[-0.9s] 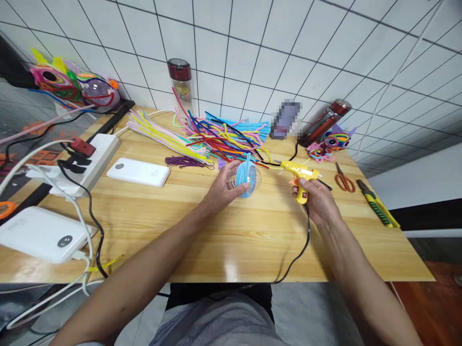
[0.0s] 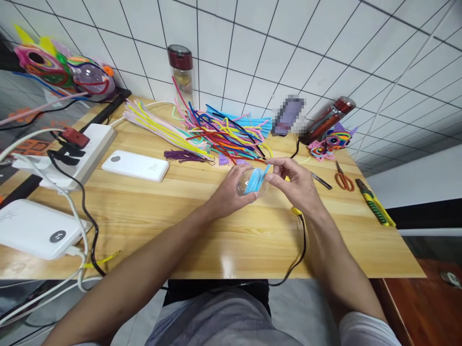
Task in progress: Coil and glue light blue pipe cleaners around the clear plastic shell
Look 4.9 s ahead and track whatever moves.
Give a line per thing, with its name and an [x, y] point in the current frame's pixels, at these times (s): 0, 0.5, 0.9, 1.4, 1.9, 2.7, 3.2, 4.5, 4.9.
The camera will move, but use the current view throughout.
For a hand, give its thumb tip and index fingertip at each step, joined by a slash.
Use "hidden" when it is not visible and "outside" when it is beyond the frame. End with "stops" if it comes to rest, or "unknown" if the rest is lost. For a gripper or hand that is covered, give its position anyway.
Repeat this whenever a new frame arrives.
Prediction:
right hand: [262, 173]/[263, 164] [259, 175]/[268, 178] [258, 175]/[267, 178] [258, 174]/[266, 177] [257, 175]/[264, 178] [257, 174]/[265, 177] [257, 174]/[265, 178] [267, 174]/[261, 172] [265, 176]/[258, 175]

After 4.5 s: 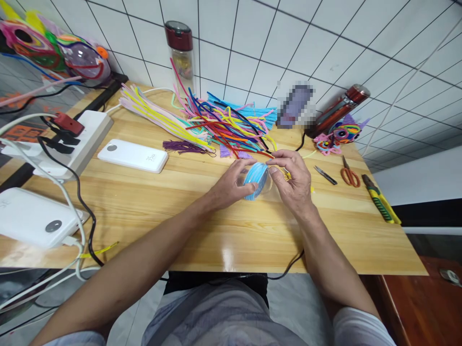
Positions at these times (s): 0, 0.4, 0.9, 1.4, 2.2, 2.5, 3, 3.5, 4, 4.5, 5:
clear plastic shell wrapped in light blue pipe cleaners: [255, 180] [254, 178] [252, 177] [251, 175] [250, 176] [247, 177] stops
left hand: [258, 186]/[259, 163] [258, 184]/[258, 161] [257, 183]/[256, 160] [255, 179]/[251, 158] [251, 171]/[249, 159] [249, 170]/[243, 161] [248, 172]/[245, 159] [250, 173]/[244, 161] stops
right hand: [271, 167]/[265, 165] [269, 170]/[262, 168] [266, 172]/[259, 168] [247, 191]/[255, 162] [249, 192]/[252, 162] [248, 192]/[247, 168] [247, 192]/[250, 160] [245, 195]/[252, 155] [255, 188]/[253, 163] [253, 188]/[251, 169] [253, 191]/[251, 170]

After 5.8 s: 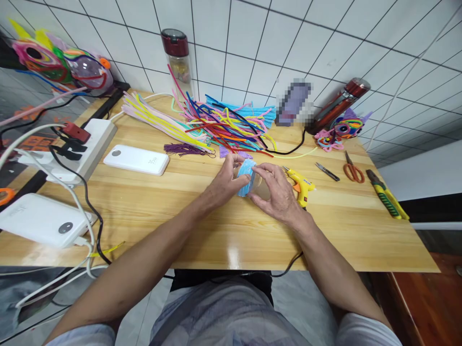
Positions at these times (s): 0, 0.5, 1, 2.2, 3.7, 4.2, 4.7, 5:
left hand: [251, 177]/[244, 164] [250, 176]/[242, 165] [250, 178]/[241, 166] [250, 181]/[245, 167] [254, 187]/[250, 171] [254, 186]/[257, 170] [255, 182]/[255, 166] [255, 182]/[257, 165]
right hand: [248, 193]/[249, 169] [247, 193]/[247, 170] [246, 195]/[248, 170] [374, 186]/[382, 203] [258, 180]/[262, 170] stops

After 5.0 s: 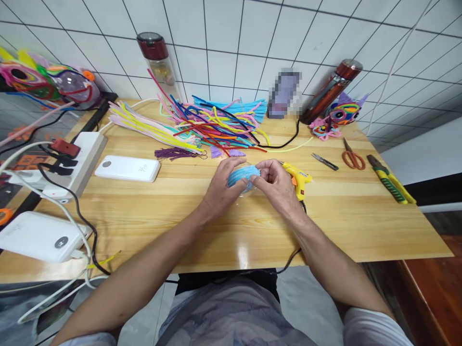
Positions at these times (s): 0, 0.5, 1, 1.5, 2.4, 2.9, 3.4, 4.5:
yellow hot glue gun: [299, 179] [299, 179] [299, 179] [299, 179] [299, 179] [298, 179] [325, 173] [293, 191]
right hand: [249, 177]/[256, 169] [250, 178]/[255, 171] [251, 180]/[255, 171] [250, 180]/[256, 172] [277, 165]/[280, 158] [290, 181]/[304, 190] [309, 187]/[314, 185] [291, 202]/[283, 206]

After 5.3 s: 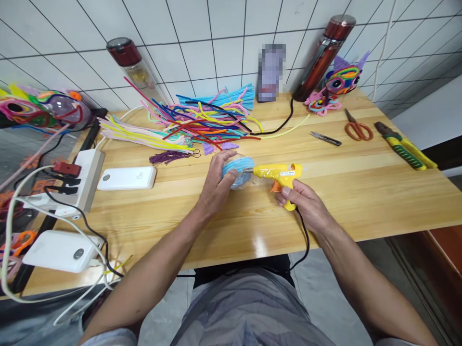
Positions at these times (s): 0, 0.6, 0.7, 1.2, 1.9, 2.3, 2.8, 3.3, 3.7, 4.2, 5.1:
yellow hot glue gun: [284, 175] [301, 177] [295, 176] [287, 179] [284, 178] [284, 177] [285, 178] [286, 177] [290, 177] [293, 176] [298, 159]
right hand: [281, 187]/[277, 194] [285, 190]/[280, 185] [280, 190]/[276, 185] [273, 191]/[269, 188] [271, 190]/[265, 185] [270, 190]/[265, 183] [272, 189]/[266, 183] [273, 189]/[267, 183] [277, 189]/[270, 183] [278, 188]/[274, 183] [294, 156]/[300, 154]

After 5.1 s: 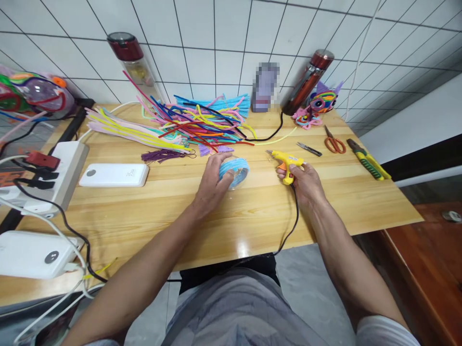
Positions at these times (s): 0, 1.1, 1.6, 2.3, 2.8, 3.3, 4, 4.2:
yellow hot glue gun: [287, 164] [274, 161] stops
small black thread snips: [310, 149] [306, 147] [308, 148] [243, 177] stops
right hand: [283, 162]/[288, 161] [305, 150]/[305, 149] [304, 149]/[303, 149] [252, 183]/[245, 174] stops

